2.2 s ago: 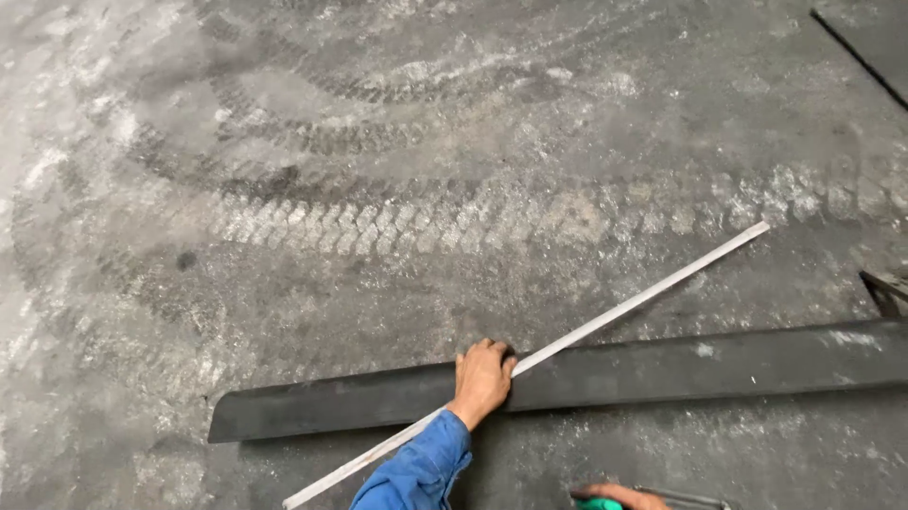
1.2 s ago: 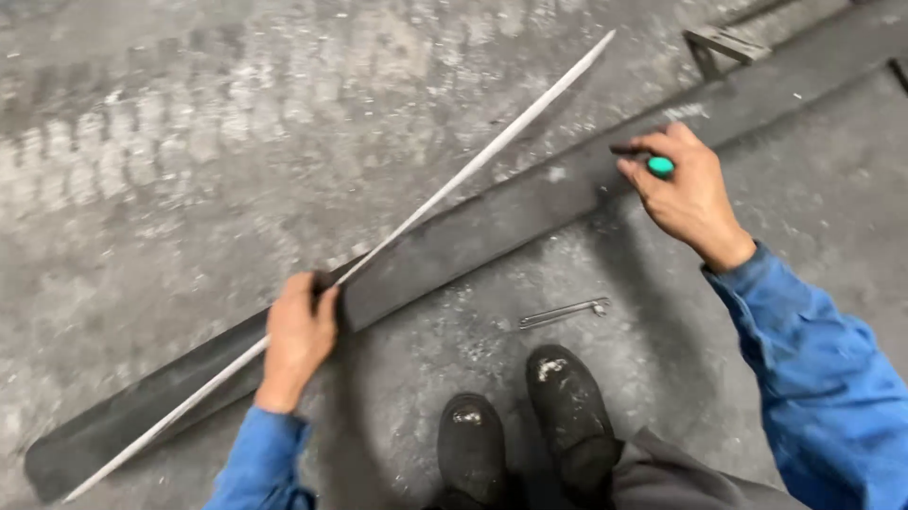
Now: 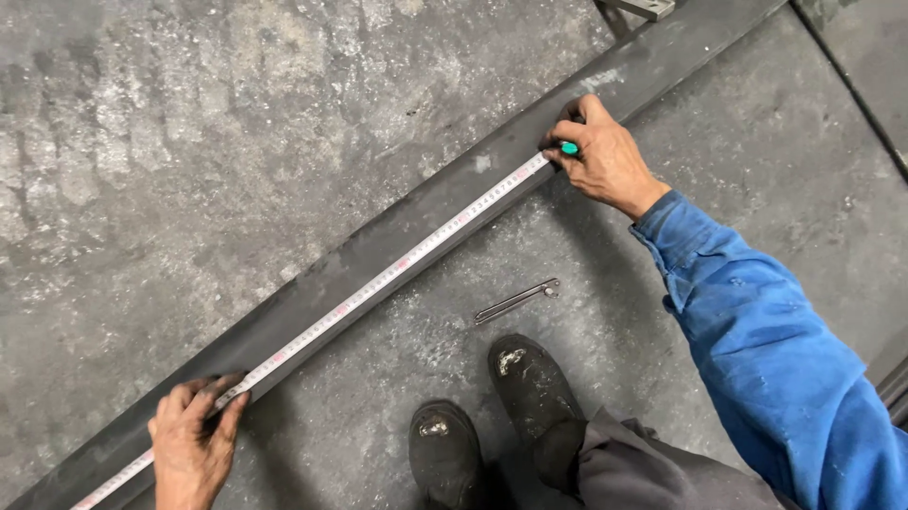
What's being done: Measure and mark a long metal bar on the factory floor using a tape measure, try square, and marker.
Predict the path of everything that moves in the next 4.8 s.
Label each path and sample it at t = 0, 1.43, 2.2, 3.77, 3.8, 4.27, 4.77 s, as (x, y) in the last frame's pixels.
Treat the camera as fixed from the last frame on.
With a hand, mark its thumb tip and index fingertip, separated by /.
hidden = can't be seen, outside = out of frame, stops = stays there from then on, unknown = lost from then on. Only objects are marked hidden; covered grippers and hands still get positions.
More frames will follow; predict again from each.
white measuring tape strip: (284, 354) (304, 332) (311, 361) (273, 395) (276, 394) (278, 394) (325, 384)
green paint marker: (567, 147) (574, 122) (581, 128) (583, 115) (583, 116) (594, 103) (600, 128)
left hand: (247, 398)/(238, 378) (256, 376)/(242, 378) (284, 399)/(273, 398) unknown
right hand: (552, 152)/(553, 143) (564, 132)/(558, 112) (563, 147)/(566, 130) (564, 130)/(565, 120) (562, 131)/(563, 120) (569, 127)/(573, 112) (582, 147)/(584, 132)

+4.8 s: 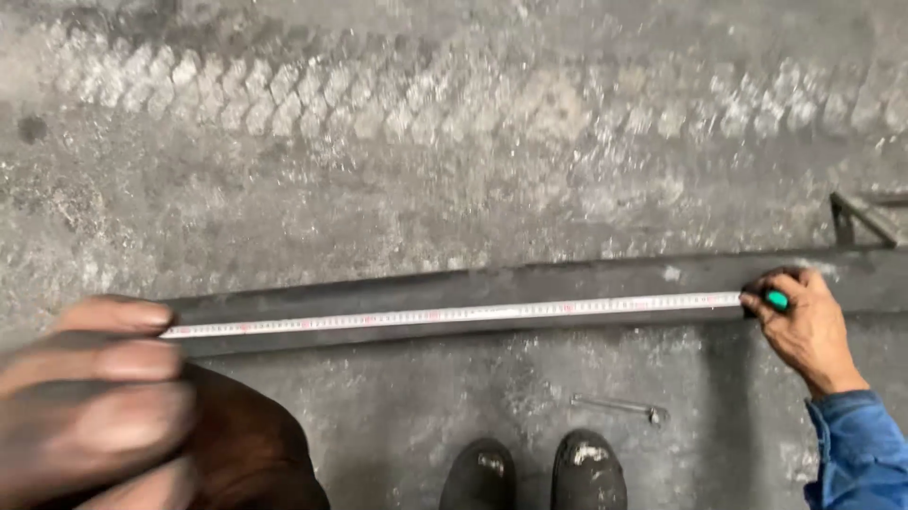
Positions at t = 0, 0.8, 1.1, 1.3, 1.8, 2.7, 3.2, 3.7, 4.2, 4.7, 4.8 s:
white measuring tape strip: (390, 317) (443, 300) (445, 296) (452, 298) (456, 290) (426, 294) (431, 299) (437, 299) (424, 303) stops
green paint marker: (775, 299) (779, 304) (774, 304) (776, 313) (777, 313) (768, 301) (782, 301) (778, 298) (785, 303) (598, 314) (564, 313)
left hand: (204, 437)/(151, 411) (396, 297)/(392, 280) (400, 296)/(390, 276) (398, 291)/(389, 279) (403, 291)/(392, 274) (395, 295)/(388, 291) stops
right hand: (746, 301)/(756, 292) (762, 300)/(772, 292) (751, 304)/(768, 293) (756, 311)/(771, 305) (754, 310)/(769, 303) (743, 293)/(756, 285) (753, 294)/(764, 286) (751, 292)/(764, 285) (754, 300)/(771, 279) (588, 311)/(583, 300) (549, 325)/(552, 302)

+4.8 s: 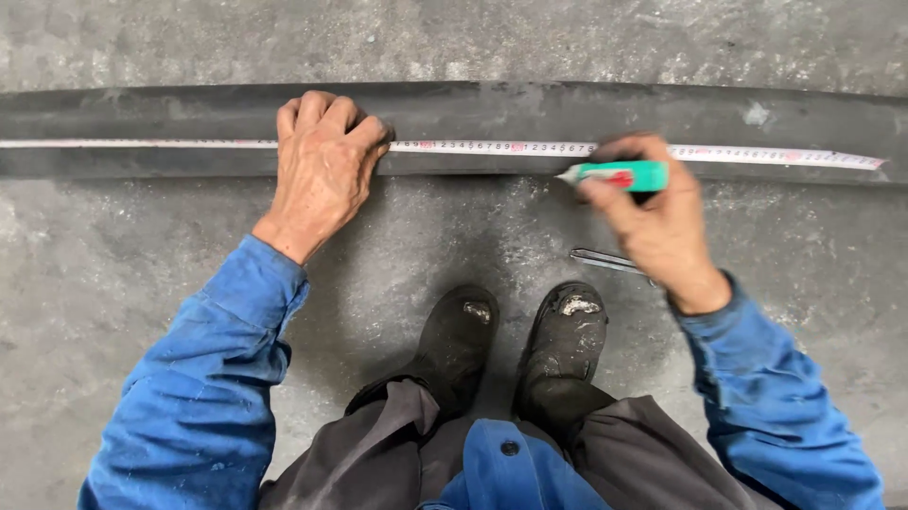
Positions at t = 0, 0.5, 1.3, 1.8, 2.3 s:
white measuring tape strip: (427, 146) (445, 141) (436, 142) stops
green paint marker: (616, 176) (579, 187) (593, 177) (572, 171) (572, 170)
left hand: (384, 140)/(381, 134) (399, 139)/(400, 130) (395, 137)/(385, 136) stops
right hand: (590, 190)/(601, 160) (554, 199)/(560, 176) (567, 184)/(586, 163) (550, 177)/(562, 159) (550, 174)/(560, 160)

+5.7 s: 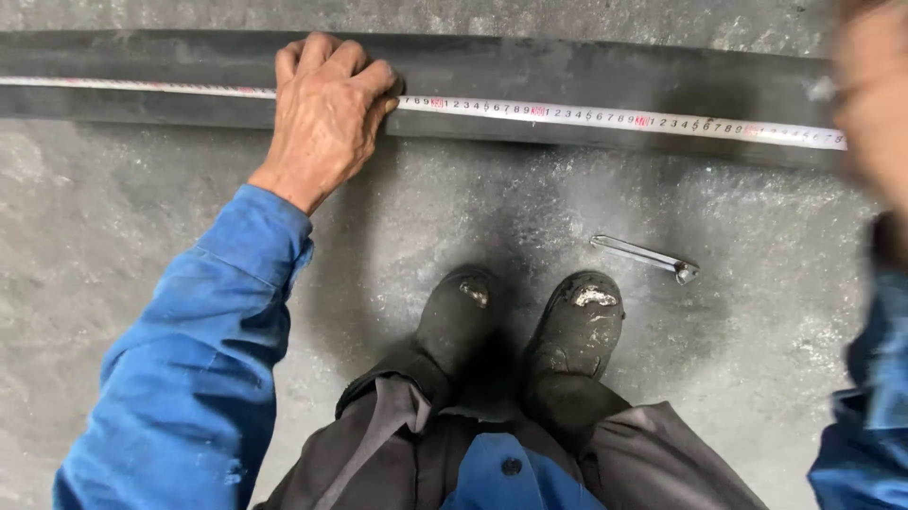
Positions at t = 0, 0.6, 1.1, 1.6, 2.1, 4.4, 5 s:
white measuring tape strip: (438, 105) (443, 100) (435, 105) (567, 90) (505, 90) (597, 83) (533, 85)
green paint marker: hidden (641, 107) (648, 76) (713, 78) (787, 81) hidden (801, 75)
left hand: (385, 92)/(385, 84) (387, 100)/(388, 81) (380, 94)/(382, 81) (313, 62)/(312, 41) (238, 73)/(229, 64) (267, 56)/(252, 38) (246, 77)/(234, 60)
right hand: (804, 101)/(807, 79) (624, 127)/(634, 111) (657, 104)/(657, 61) (787, 102)/(802, 78) (751, 111)/(767, 82) (792, 95)/(801, 59) (769, 101)/(778, 69)

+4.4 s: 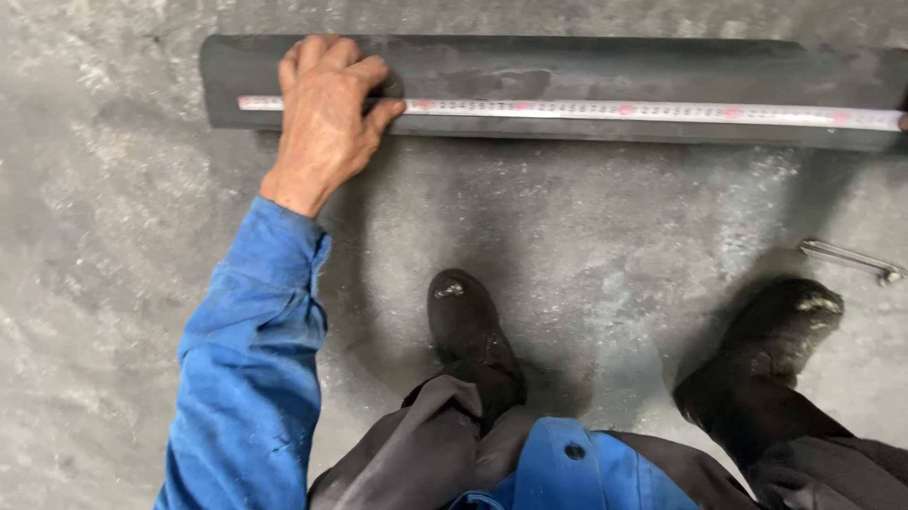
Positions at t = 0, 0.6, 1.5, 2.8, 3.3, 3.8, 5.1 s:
white measuring tape strip: (695, 112) (639, 118) (634, 115) (651, 120) (656, 119) (656, 123) (641, 143)
green paint marker: hidden (874, 94) (864, 98) (752, 198) (683, 204) (620, 216) (540, 145)
left hand: (396, 108)/(384, 92) (356, 127)/(346, 112) (369, 133)/(358, 121) (383, 131)/(375, 116) (386, 130)/(380, 113) (386, 129)/(384, 109) (385, 141)/(385, 121)
right hand: (841, 109)/(847, 78) (844, 118)/(851, 90) (833, 109)/(851, 91) (737, 195)/(754, 133) (666, 210)/(735, 128) (602, 223)/(638, 139) (510, 159)/(525, 131)

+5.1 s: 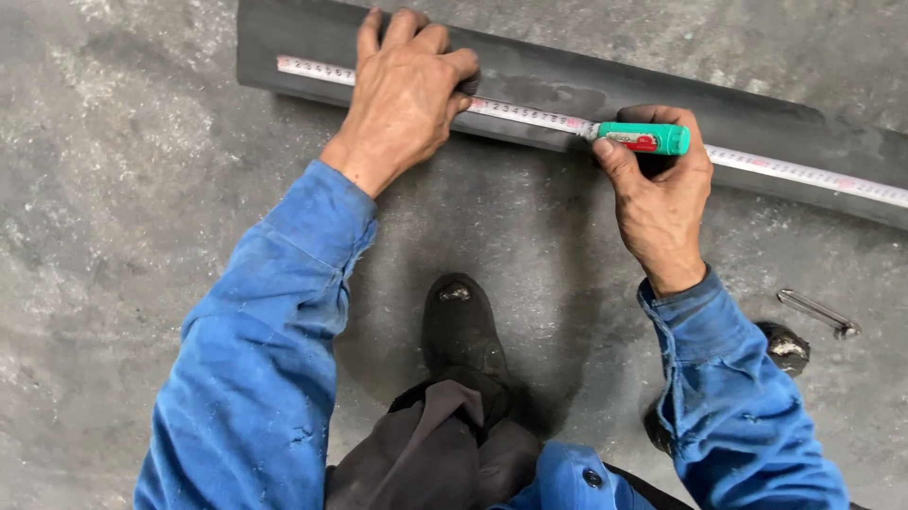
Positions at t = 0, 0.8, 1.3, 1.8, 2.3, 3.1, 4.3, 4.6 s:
green paint marker: (637, 137) (626, 137) (623, 138) (623, 137) (624, 135) (645, 106) (636, 87) (631, 89)
left hand: (459, 97)/(466, 75) (468, 97)/(473, 75) (469, 99)/(473, 77) (468, 96)/(471, 75) (469, 94)/(473, 74) (466, 90)/(474, 68) (334, 47)/(323, 30) (343, 46)/(333, 28)
right hand: (600, 146)/(625, 120) (592, 137)/(616, 125) (590, 136)/(613, 128) (592, 136)/(613, 126) (592, 138)/(613, 126) (600, 117)/(619, 94) (604, 114)/(616, 79) (600, 112)/(611, 80)

